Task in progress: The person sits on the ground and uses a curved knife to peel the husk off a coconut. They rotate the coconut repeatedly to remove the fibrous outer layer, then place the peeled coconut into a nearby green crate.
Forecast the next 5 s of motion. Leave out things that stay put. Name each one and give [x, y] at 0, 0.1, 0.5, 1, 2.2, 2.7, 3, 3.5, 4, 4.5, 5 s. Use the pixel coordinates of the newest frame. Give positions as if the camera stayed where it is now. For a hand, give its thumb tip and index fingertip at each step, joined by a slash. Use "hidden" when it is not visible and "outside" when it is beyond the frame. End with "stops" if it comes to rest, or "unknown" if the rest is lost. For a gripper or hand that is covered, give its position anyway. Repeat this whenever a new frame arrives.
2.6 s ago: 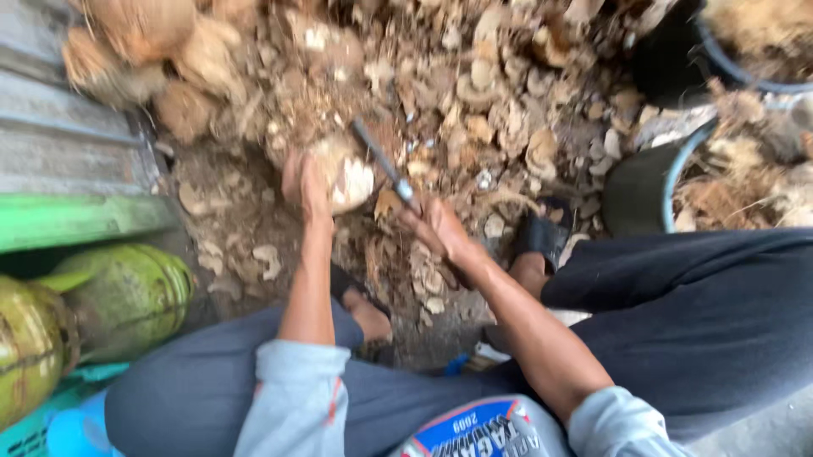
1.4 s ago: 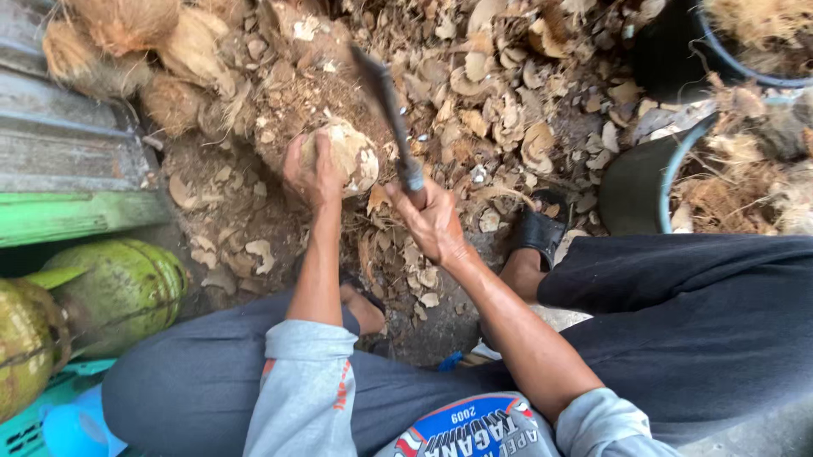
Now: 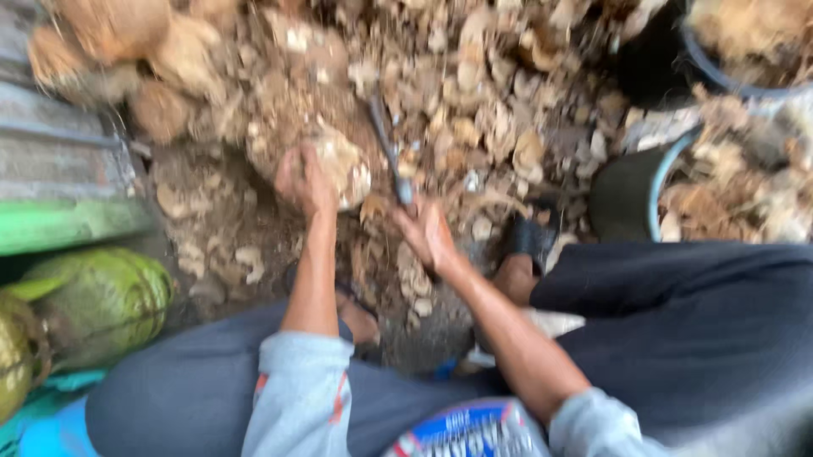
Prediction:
dark machete knife with wooden handle: [399, 182] [406, 169] [405, 181] [398, 190] [402, 177] [386, 191] [403, 186] [400, 171] [397, 186] [388, 198] [385, 204]
left hand: [305, 140]/[307, 144] [305, 142]/[307, 147] [311, 141]/[310, 146] [297, 136]/[303, 141] [320, 133]/[309, 134] [315, 145]/[303, 144] [322, 132]/[303, 134] [297, 145]/[289, 143] [308, 131]/[304, 135] [307, 131]/[309, 139] [308, 141]/[305, 142]
right hand: [391, 202]/[399, 209] [391, 205]/[404, 216] [386, 207]/[400, 223] [391, 210]/[405, 222] [388, 203]/[397, 216] [378, 214]/[398, 230] [389, 204]/[402, 219] [384, 202]/[404, 221] [383, 207]/[403, 226] [375, 214]/[396, 232] [375, 221]/[401, 233]

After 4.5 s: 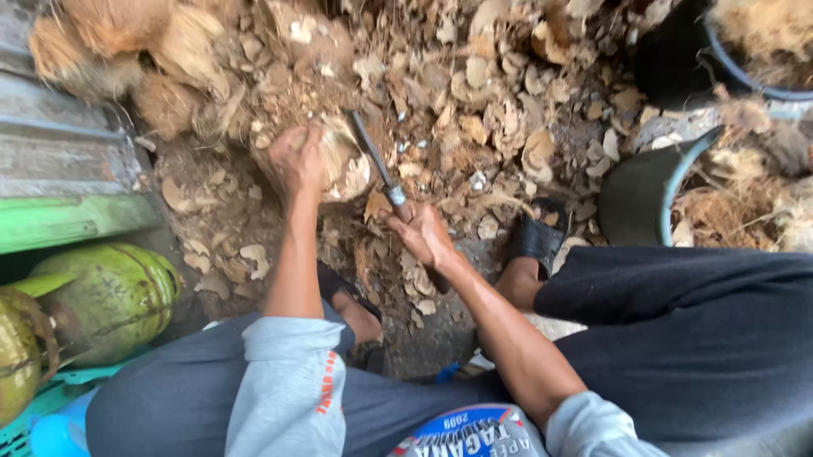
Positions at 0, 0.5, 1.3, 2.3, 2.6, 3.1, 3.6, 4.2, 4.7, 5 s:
dehusked coconut: [335, 161] [333, 167] [332, 179] [329, 168] [331, 181] [323, 172] [324, 166] [323, 169] [331, 166] [330, 168]
dark machete knife with wooden handle: [393, 192] [389, 198] [397, 208] [407, 167] [397, 210] [386, 193] [393, 195] [395, 193] [403, 181] [398, 190]
left hand: [311, 122]/[313, 130] [312, 132]/[309, 133] [313, 136]/[305, 129] [314, 156]/[297, 153] [314, 151]/[298, 149] [309, 152]/[298, 152] [298, 149]/[291, 151] [309, 147]/[289, 149] [302, 133]/[296, 157] [296, 132]/[294, 150]
right hand: [379, 208]/[399, 226] [379, 214]/[405, 227] [392, 205]/[403, 191] [385, 203]/[398, 219] [384, 224]/[398, 234] [378, 210]/[399, 221] [389, 219]/[393, 224] [387, 213]/[400, 219] [397, 205]/[407, 213] [388, 209]/[398, 220]

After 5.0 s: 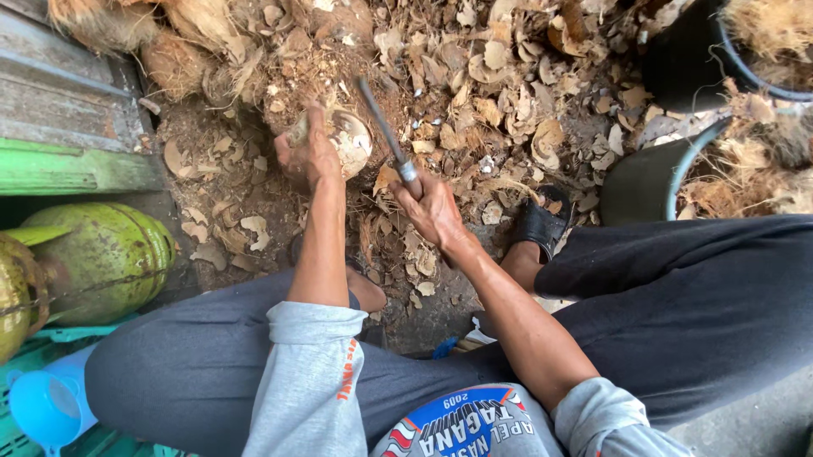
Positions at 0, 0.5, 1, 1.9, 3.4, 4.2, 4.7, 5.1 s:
dehusked coconut: [337, 143] [345, 144] [341, 159] [306, 139] [334, 155] [334, 158] [323, 151] [328, 140]
dark machete knife with wooden handle: [405, 169] [412, 160] [412, 182] [383, 173] [398, 184] [422, 164] [410, 149] [410, 142]
left hand: [305, 103]/[301, 123] [348, 108]/[312, 125] [329, 108]/[306, 119] [296, 112]/[256, 114] [319, 123]/[313, 126] [355, 153]/[316, 110] [286, 120]/[297, 132] [294, 114]/[307, 126]
right hand: [394, 187]/[403, 199] [403, 178]/[419, 197] [399, 184]/[411, 199] [379, 197]/[392, 211] [400, 208]/[412, 210] [407, 186]/[412, 176] [397, 177]/[407, 188] [387, 171]/[400, 193]

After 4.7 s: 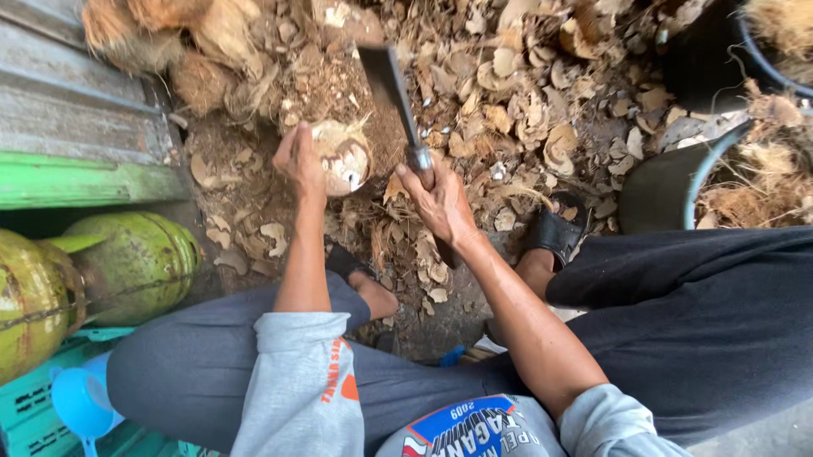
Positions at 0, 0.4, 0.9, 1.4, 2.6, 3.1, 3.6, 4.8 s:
dark machete knife with wooden handle: [417, 152] [415, 147] [408, 179] [405, 189] [405, 175] [409, 181] [407, 197] [393, 196]
left hand: [300, 129]/[311, 140] [306, 123]/[319, 134] [320, 117]/[326, 130] [319, 114]/[320, 119] [322, 141]/[311, 146] [329, 155]/[312, 146] [334, 163]/[311, 151] [308, 142]/[286, 161]
right hand: [404, 180]/[415, 191] [393, 175]/[407, 196] [395, 180]/[399, 197] [400, 194]/[401, 193] [395, 199]/[417, 212] [405, 198]/[405, 208] [402, 207]/[407, 213] [383, 211]/[396, 223]

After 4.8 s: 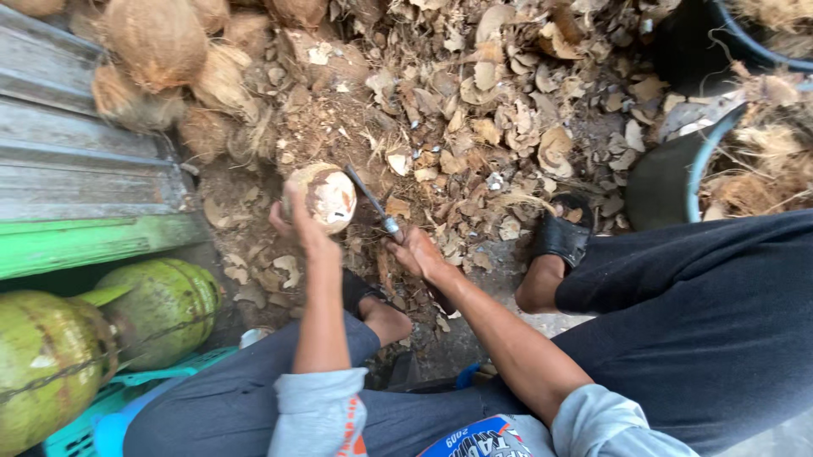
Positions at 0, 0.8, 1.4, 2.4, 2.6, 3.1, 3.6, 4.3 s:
dehusked coconut: [320, 198] [320, 185] [334, 188] [344, 184] [343, 182] [336, 196] [335, 198] [344, 201]
dark machete knife with wooden handle: [389, 225] [400, 196] [397, 211] [410, 192] [398, 211] stops
left hand: [298, 184]/[280, 203] [300, 175]/[283, 168] [302, 157]/[315, 169] [310, 156]/[327, 165] [310, 156]/[326, 166] [308, 173]/[309, 170] [316, 179]/[309, 184] [323, 183]/[309, 189]
right hand: [381, 240]/[395, 251] [392, 221]/[403, 214] [388, 224]/[401, 234] [392, 213]/[407, 229] [392, 217]/[398, 227] [396, 234]/[411, 241] [394, 233]/[419, 246] [401, 225]/[408, 236]

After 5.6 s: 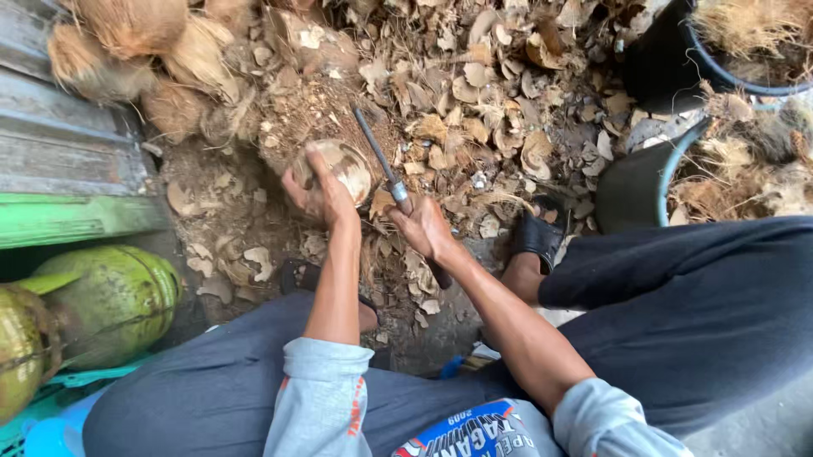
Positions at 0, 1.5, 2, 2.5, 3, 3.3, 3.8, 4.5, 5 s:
dehusked coconut: [333, 175] [330, 178] [326, 177] [323, 175] [321, 188] [321, 187] [318, 179] [323, 189] [332, 174]
dark machete knife with wooden handle: [398, 192] [389, 188] [393, 175] [383, 198] [382, 209] [395, 180] [383, 183] [401, 177] [387, 201]
left hand: [311, 151]/[292, 165] [311, 149]/[304, 148] [313, 157]/[295, 157] [324, 166]/[288, 155] [317, 176]/[284, 160] [316, 179]/[280, 166] [313, 183]/[278, 165] [289, 178]/[291, 179] [311, 159]/[304, 173]
right hand: [391, 216]/[406, 227] [379, 201]/[389, 212] [382, 205]/[401, 215] [375, 215]/[390, 226] [377, 223]/[393, 233] [380, 207]/[390, 215] [373, 210]/[388, 221] [392, 206]/[401, 214] [392, 217]/[391, 221]

